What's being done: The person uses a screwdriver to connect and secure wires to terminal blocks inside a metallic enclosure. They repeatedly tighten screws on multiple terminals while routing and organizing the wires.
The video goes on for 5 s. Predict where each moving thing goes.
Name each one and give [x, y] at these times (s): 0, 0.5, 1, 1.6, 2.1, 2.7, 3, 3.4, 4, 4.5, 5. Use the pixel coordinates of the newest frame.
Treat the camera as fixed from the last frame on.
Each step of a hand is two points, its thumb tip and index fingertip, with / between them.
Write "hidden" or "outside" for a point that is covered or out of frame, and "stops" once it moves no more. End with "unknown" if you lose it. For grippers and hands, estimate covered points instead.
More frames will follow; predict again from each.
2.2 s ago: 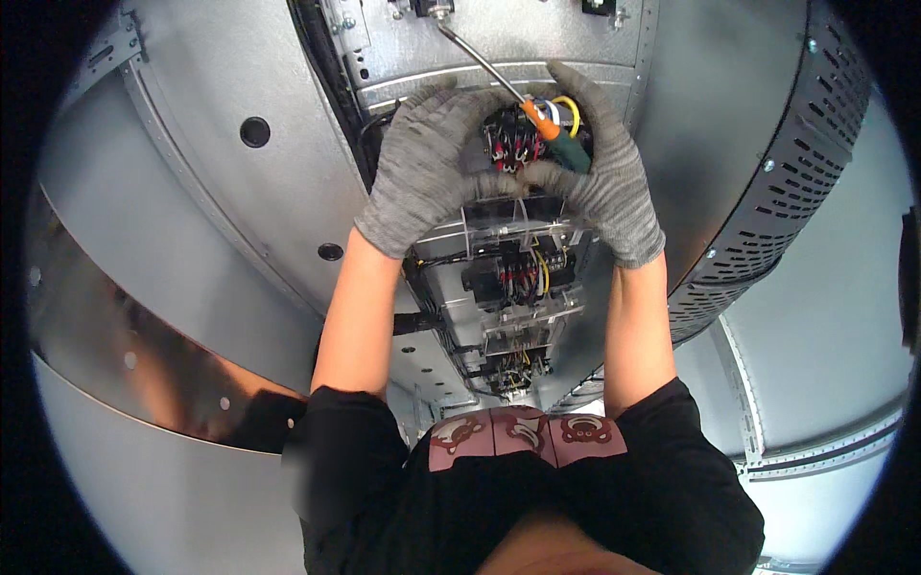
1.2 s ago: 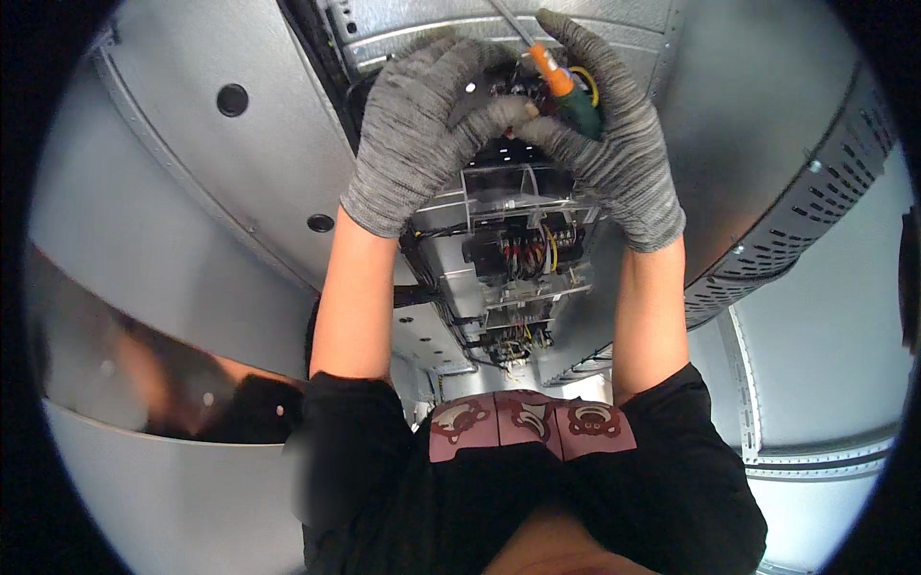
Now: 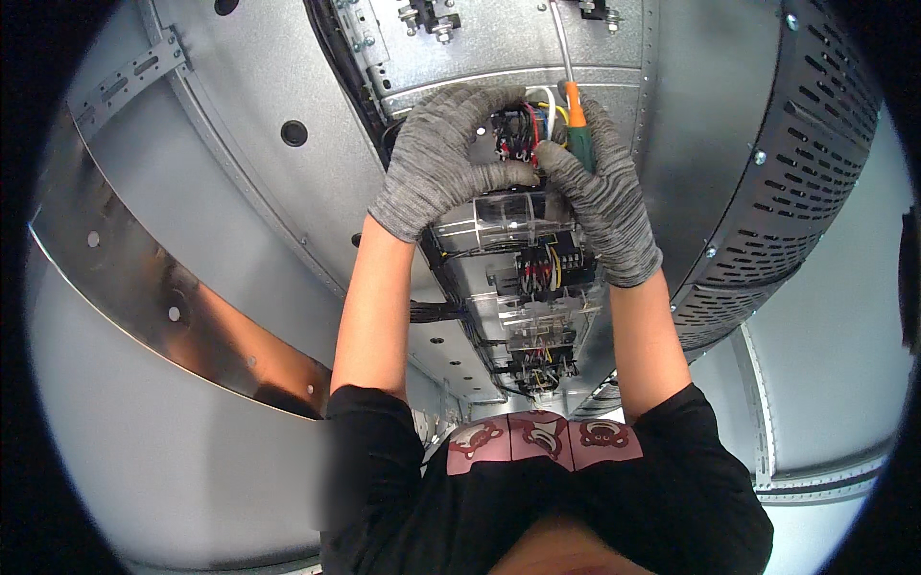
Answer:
screwdriver with orange and green handle: [573, 98] [583, 76] [585, 64] [691, 204] [631, 176] [585, 363] [619, 321] [569, 264] [598, 255] [596, 260] [583, 253]
left hand: [524, 175]/[516, 93] [528, 177]/[514, 91] [529, 177]/[513, 83] [494, 164]/[479, 117] [493, 130]/[492, 137] [450, 295]/[452, 286] [502, 295]/[507, 269] [505, 245]/[524, 226] [520, 284]/[528, 235] [538, 303]/[529, 240] [541, 295]/[533, 231]
right hand: [538, 151]/[563, 98] [543, 119]/[563, 77] [554, 99]/[558, 69] [631, 236]/[653, 180] [589, 215]/[601, 173] [569, 380]/[579, 352] [584, 339]/[595, 311] [544, 294]/[564, 236] [556, 269]/[567, 244] [555, 273]/[575, 233] [549, 272]/[568, 229]

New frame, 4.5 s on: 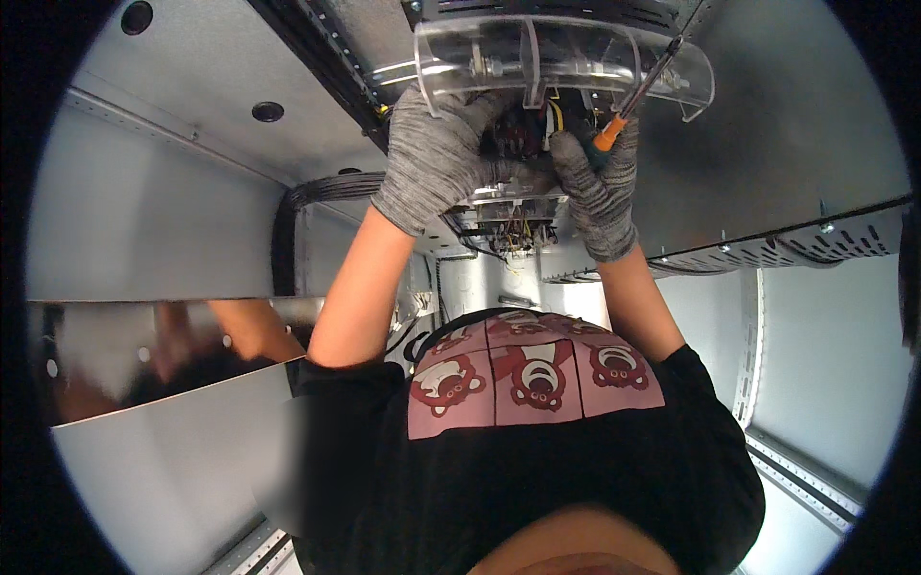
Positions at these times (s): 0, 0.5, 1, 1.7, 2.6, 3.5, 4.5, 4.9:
screwdriver with orange and green handle: [613, 129] [595, 116] [609, 114] [589, 250] [558, 282] [583, 199] [589, 249] [599, 270]
clear plastic terminal cover: hidden hidden hidden hidden [525, 272] [521, 267] [509, 248] [509, 260]
left hand: [522, 172]/[514, 87] [526, 162]/[522, 75] [538, 157]/[531, 80] [525, 161]/[516, 77] [506, 307]/[498, 290] [492, 205]/[475, 182] [453, 253]/[445, 242] [451, 278]/[435, 242]
right hand: [551, 138]/[585, 87] [542, 134]/[575, 80] [551, 126]/[580, 83] [560, 260]/[568, 231] [560, 299]/[562, 290] [558, 205]/[573, 191] [566, 267]/[573, 238] [571, 286]/[581, 252]

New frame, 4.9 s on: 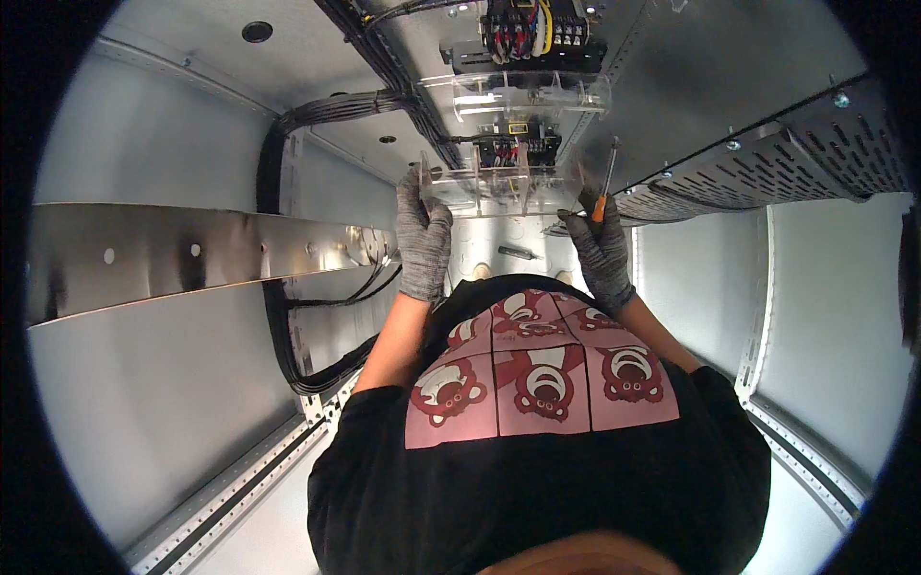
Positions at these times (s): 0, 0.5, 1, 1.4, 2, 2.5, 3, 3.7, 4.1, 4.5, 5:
screwdriver with orange and green handle: [600, 206] [603, 233] [620, 225] [568, 210] [567, 195] [576, 175] [582, 175] [581, 178] [573, 171] [571, 178] [586, 178]
clear plastic terminal cover: [504, 191] [504, 195] [510, 187] [492, 230] [516, 188] [526, 180] [531, 180] [533, 181] [527, 178] [526, 181] [533, 177]
left hand: [442, 210]/[425, 173] [436, 197]/[425, 162] [436, 198]/[405, 147] [452, 265]/[430, 213] [478, 186]/[473, 185] [492, 167]/[489, 160] [496, 163]/[487, 159] [504, 170]/[491, 161] [501, 169]/[490, 162] [495, 167]/[482, 163] [499, 166]/[501, 150]
right hand: [570, 221]/[581, 186] [569, 242]/[592, 187] [572, 227]/[586, 176] [547, 234]/[556, 202] [547, 204]/[557, 193] [554, 177]/[564, 173] [564, 176]/[570, 171] [558, 180]/[571, 174] [553, 174]/[567, 172] [554, 175]/[566, 165] [564, 178]/[571, 177]

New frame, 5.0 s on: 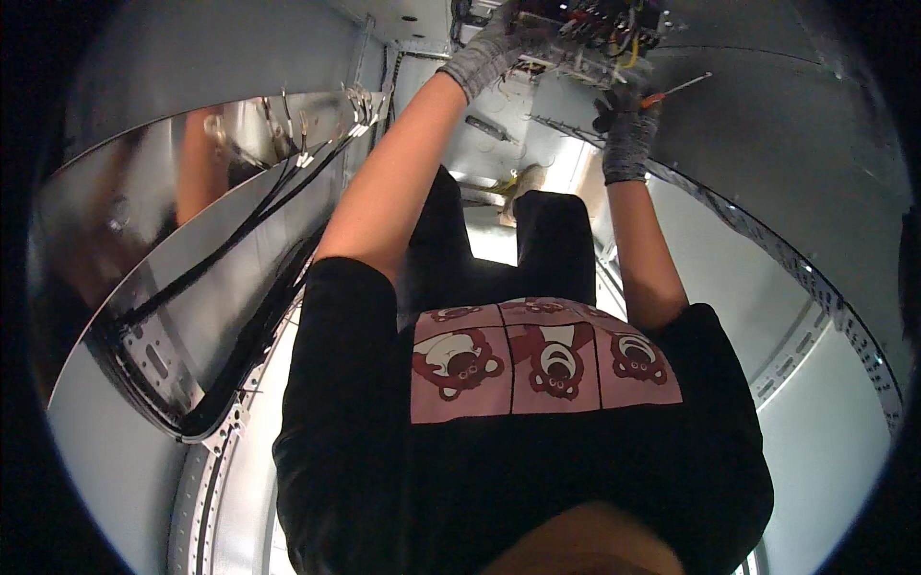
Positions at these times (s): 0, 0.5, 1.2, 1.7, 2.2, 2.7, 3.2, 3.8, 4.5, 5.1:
screwdriver with orange and green handle: [655, 99] [650, 112] [646, 81] [654, 63] [677, 64] [662, 73] [660, 79] [641, 74] [535, 125] [497, 117]
clear plastic terminal cover: [578, 60] [576, 64] [583, 30] [581, 16] [591, 11] [583, 17] [584, 21] [586, 30] [579, 39] [579, 39]
left hand: [536, 26]/[541, 5] [539, 34]/[526, 0] [535, 28]/outside [542, 7]/outside [553, 4]/outside [540, 9]/outside [541, 16]/outside [538, 6]/outside [510, 88]/[511, 67] [512, 109]/[513, 116]
right hand: [627, 85]/[630, 84] [629, 97]/[636, 86] [625, 67]/[654, 54] [636, 47]/[665, 38] [655, 44]/[684, 34] [639, 52]/[658, 42] [640, 55]/[669, 49] [624, 58]/[653, 49] [521, 131]/[525, 117] [485, 139]/[490, 129]

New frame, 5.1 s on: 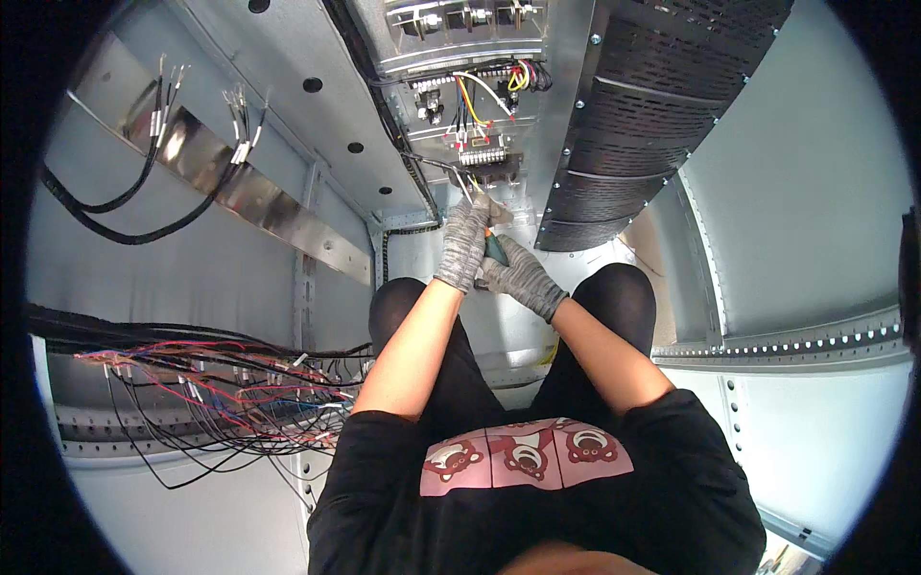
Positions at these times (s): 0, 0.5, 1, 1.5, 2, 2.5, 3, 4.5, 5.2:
screwdriver with orange and green handle: [486, 231] [478, 231] [472, 231] [515, 161] [513, 112] [504, 89] [514, 97] [566, 23] outside
clear plastic terminal cover: [466, 17] [466, 17] [466, 17] [466, 17] [466, 17] [466, 17] [466, 17] outside outside
left hand: [488, 193]/[499, 212] [456, 185]/[482, 208] [452, 193]/[473, 211] [442, 103]/[441, 102] [456, 93]/[455, 90] [462, 85]/[465, 90] [466, 88]/[466, 92] [400, 14]/[387, 2] outside
right hand: [481, 264]/[487, 254] [480, 270]/[489, 264] [460, 255]/[465, 249] [485, 172]/[488, 174] [487, 102]/[498, 78] [482, 102]/[488, 85] [492, 108]/[495, 92] [526, 29]/outside outside

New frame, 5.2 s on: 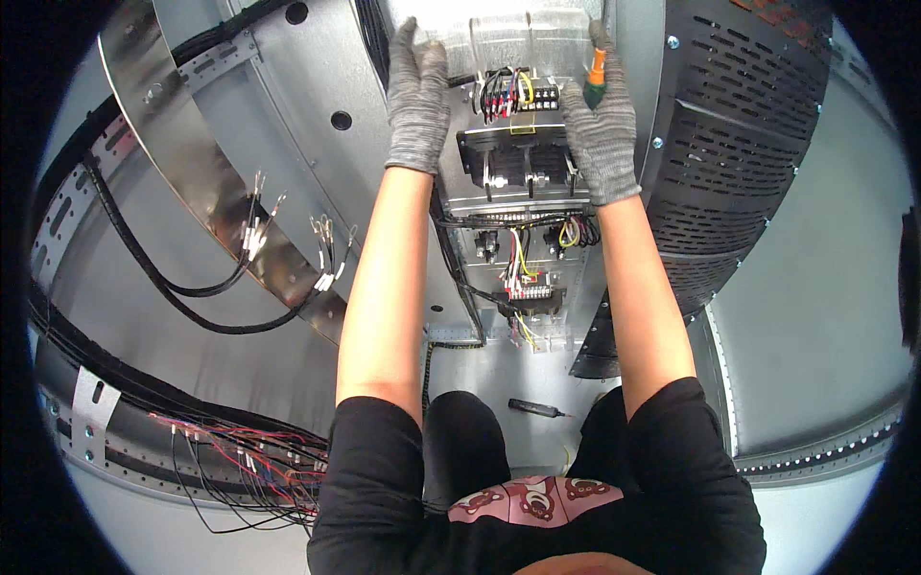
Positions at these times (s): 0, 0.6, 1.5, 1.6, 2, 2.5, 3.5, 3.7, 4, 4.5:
screwdriver with orange and green handle: [597, 65] [590, 88] [623, 240] [592, 270] [578, 264] [569, 253] [561, 240] [557, 241] [560, 247] [548, 256]
clear plastic terminal cover: [511, 47] [518, 60] hidden hidden hidden hidden hidden hidden [547, 74] [547, 74]
left hand: [440, 47]/[417, 25] [451, 50]/[434, 32] [458, 212]/[445, 198] [502, 269]/[502, 259] [528, 244]/[520, 241] [517, 250]/[512, 246] [531, 271]/[521, 257] [527, 269]/[517, 255] [530, 273]/[515, 255] [511, 275]/[500, 262]
right hand: [573, 88]/[598, 33] [569, 106]/[594, 71] [575, 225]/[583, 199] [559, 270]/[559, 256] [551, 276]/[552, 264] [545, 264]/[546, 252] [530, 260]/[533, 233] [528, 261]/[529, 235] [538, 267]/[536, 238] [523, 275]/[521, 255]

